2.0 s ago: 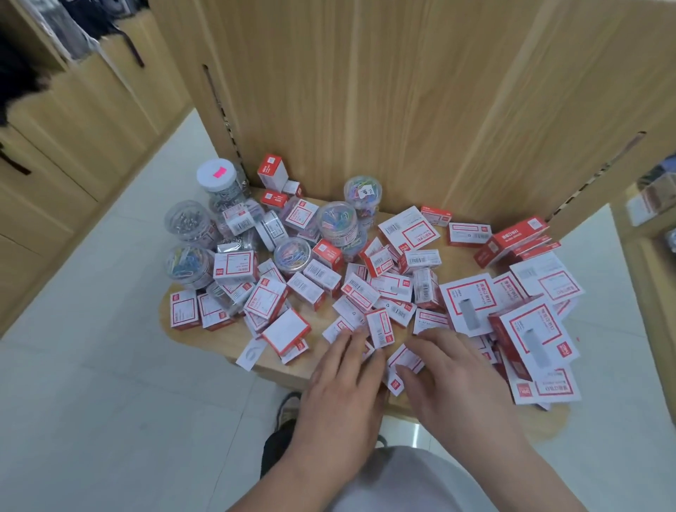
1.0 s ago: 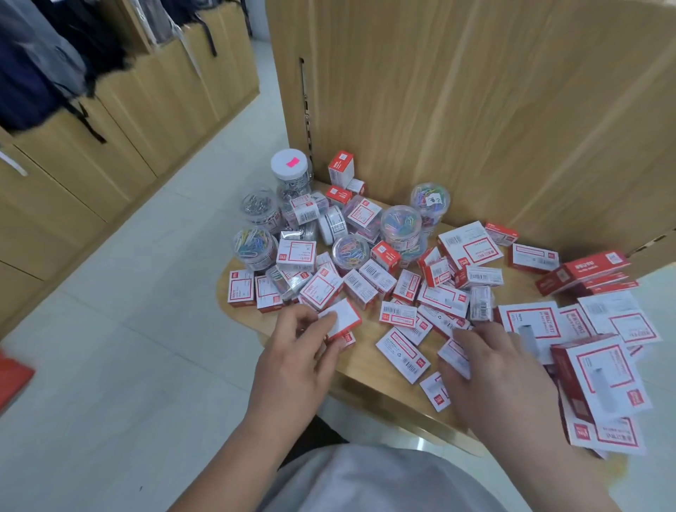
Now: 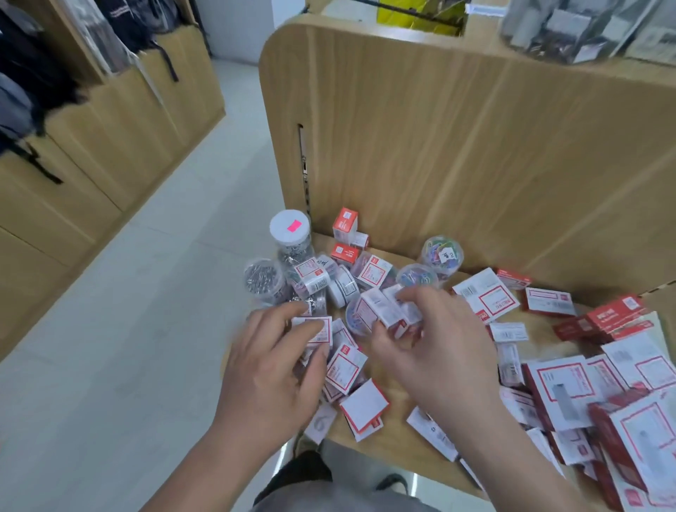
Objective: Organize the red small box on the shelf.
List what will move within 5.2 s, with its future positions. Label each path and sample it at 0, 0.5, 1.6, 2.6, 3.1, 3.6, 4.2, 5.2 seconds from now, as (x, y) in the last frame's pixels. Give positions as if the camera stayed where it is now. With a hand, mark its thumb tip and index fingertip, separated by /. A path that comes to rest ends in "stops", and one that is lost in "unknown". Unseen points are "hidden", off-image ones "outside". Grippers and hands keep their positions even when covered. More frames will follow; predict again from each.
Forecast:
pair of small barcode boxes: (389, 307) (365, 296) stops
slim red and white staple box: (487, 295) (487, 295) (487, 295) (487, 295) (487, 295) (501, 294) (668, 363) (630, 358)
clear tub of colored paper clips: (417, 279) (417, 279) (412, 287) (405, 296) stops
left hand: (319, 348)/(317, 328) (345, 325)/(346, 304) (375, 296)/(371, 277) (363, 307)/(357, 276) (411, 310)/(413, 280) (503, 313)/(492, 271) outside (455, 405)/(452, 375)
right hand: (378, 328)/(399, 305) (385, 318)/(392, 294) (415, 284)/(422, 265) (422, 260)/(419, 254) (537, 308)/(537, 298) (595, 347)/(589, 335) outside (506, 364)/(508, 309)

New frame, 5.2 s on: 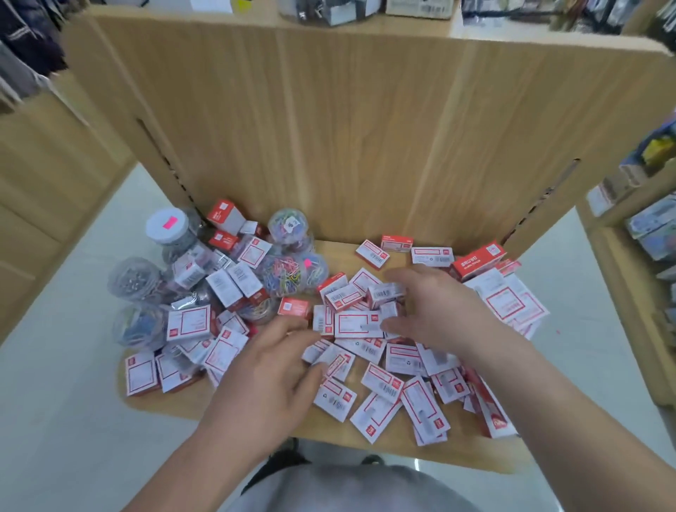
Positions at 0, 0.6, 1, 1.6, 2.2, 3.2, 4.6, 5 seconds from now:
small red and white box: (386, 292) (382, 289) (390, 257) (276, 295) (169, 250) (254, 234) stops
small red and white box: (391, 318) (389, 312) (386, 284) (301, 327) (240, 226) (238, 239) stops
left hand: (322, 367)/(323, 340) (350, 344)/(353, 311) (342, 319)/(341, 285) (277, 302)/(267, 277) (162, 251)/(153, 236) (292, 266)/(295, 254) (341, 384)/(341, 337) (332, 395)/(329, 355)
right hand: (380, 322)/(383, 271) (377, 334)/(374, 266) (370, 299)/(376, 257) (293, 330)/(298, 274) (210, 240)/(237, 218) (342, 281)/(355, 269) (360, 379)/(367, 376) (363, 398)/(378, 387)

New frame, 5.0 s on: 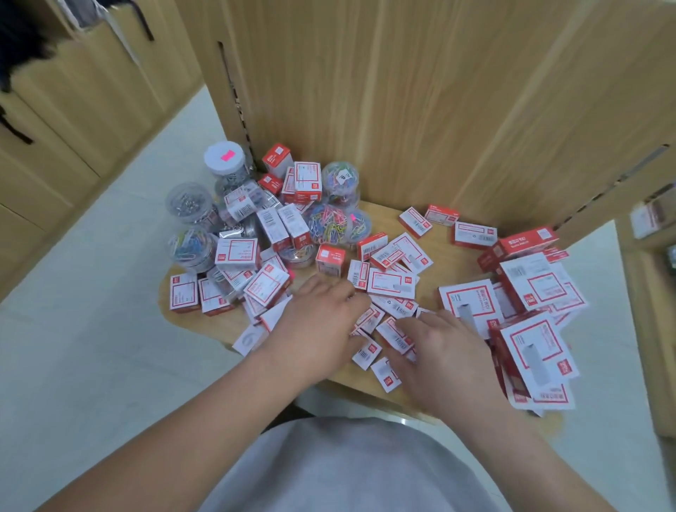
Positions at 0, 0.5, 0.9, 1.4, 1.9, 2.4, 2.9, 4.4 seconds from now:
clear tub of colored paper clips: (327, 224) (327, 224) (327, 224) (327, 224) (327, 224) (327, 224) (327, 224) (335, 258)
small flat staple box: (395, 336) (444, 303) (456, 274) (457, 271) (458, 268) stops
small flat staple box: (369, 319) (384, 296) (415, 322) hidden hidden hidden hidden hidden
left hand: (359, 342)/(361, 306) (392, 309)/(391, 263) (432, 331)/(420, 306) (385, 286)/(383, 269) (420, 305)/(417, 276) (380, 326)/(377, 299) (288, 347)/(282, 306) (327, 286)/(310, 283)
right hand: (389, 350)/(404, 343) (442, 321)/(454, 287) (459, 281)/(475, 284) (416, 246)/(423, 236) (433, 250)/(436, 238) (420, 288)/(420, 272) (344, 357)/(357, 314) (369, 251)/(382, 238)

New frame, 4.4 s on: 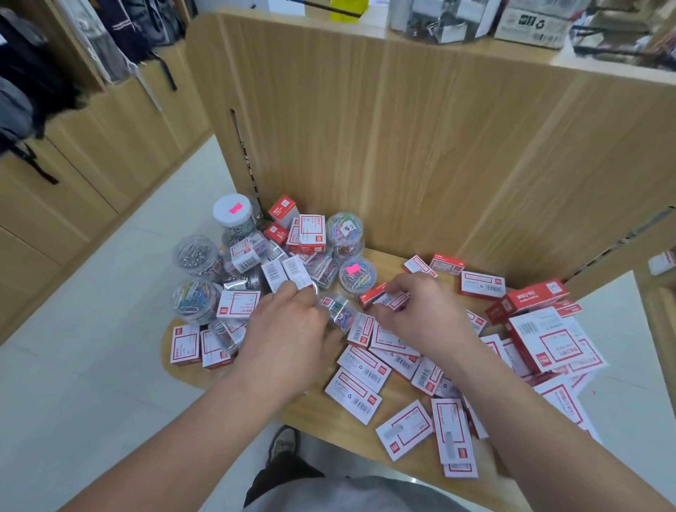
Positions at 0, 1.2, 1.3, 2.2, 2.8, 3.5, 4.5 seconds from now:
large box with staple picture: (481, 373) (481, 373) (481, 373) (481, 373) (443, 366) (431, 363) (381, 313)
large box with staple picture: hidden hidden hidden (543, 424) (540, 417) (522, 428) (511, 380)
clear tub of colored paper clips: (338, 311) (355, 268) stops
left hand: (329, 342)/(311, 339) (359, 304)/(360, 301) (367, 324)/(369, 312) (409, 434)/(415, 402) (438, 459)/(434, 385) (431, 429)/(413, 362) (455, 360)/(463, 323)
right hand: (373, 304)/(386, 290) (402, 339)/(418, 310) (402, 349)/(416, 316) (510, 425)/(517, 401) (526, 446)/(577, 407) (494, 464)/(555, 420) (549, 361)/(556, 348)

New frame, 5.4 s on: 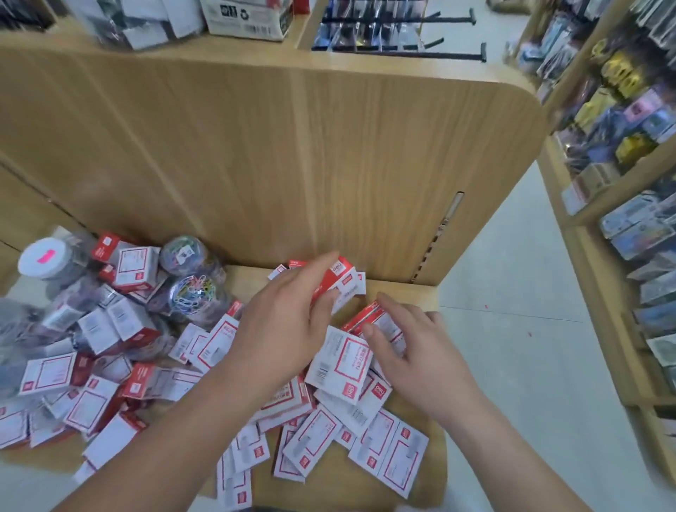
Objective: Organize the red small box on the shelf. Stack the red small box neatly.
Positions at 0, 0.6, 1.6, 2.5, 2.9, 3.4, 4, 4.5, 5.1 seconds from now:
slim red and white staple box: (340, 364) (340, 364) (340, 364) (340, 364) (340, 364) (367, 338) (396, 309) (424, 313) (414, 291)
red and white staple box: (375, 324) (436, 298) (417, 293) (429, 297) (440, 277) (412, 280) (425, 279) stops
red and white staple box: (336, 281) (399, 354) stops
left hand: (331, 292)/(335, 251) (392, 267)/(397, 254) (424, 280)/(417, 283) (415, 318)/(422, 278) (370, 314)/(369, 279) (412, 380)/(372, 311) (416, 361)/(397, 277) (396, 322)/(409, 302) (391, 292)/(380, 288)
right hand: (368, 328)/(375, 293) (448, 298)/(453, 287) (408, 321)/(424, 307) (425, 291)/(427, 256) (459, 291)/(460, 270) (419, 288)/(428, 283) (429, 309)/(403, 306) (434, 321)/(440, 305) (430, 299)/(425, 285)

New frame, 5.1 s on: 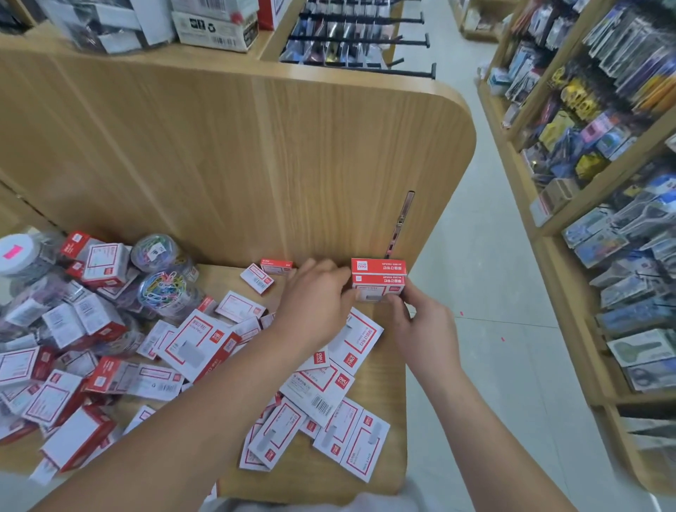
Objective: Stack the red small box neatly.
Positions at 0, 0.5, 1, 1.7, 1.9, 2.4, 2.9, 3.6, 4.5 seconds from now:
red and white staple box: (355, 338) (355, 338) (364, 329) (351, 322) (361, 302) (377, 301) stops
left hand: (356, 287)/(347, 284) (383, 351)/(347, 315) (374, 347)/(355, 298) (374, 332)/(332, 307) (356, 300)/(338, 301) (350, 304)/(347, 293) (354, 297)/(349, 292) (352, 301)/(346, 298) (336, 405)/(318, 367)
right hand: (393, 294)/(389, 281) (404, 308)/(411, 296) (392, 292)/(393, 279) (402, 296)/(397, 294) (410, 301)/(402, 300) (394, 311)/(403, 284) (388, 309)/(385, 278) (391, 311)/(389, 278) (366, 381)/(349, 368)

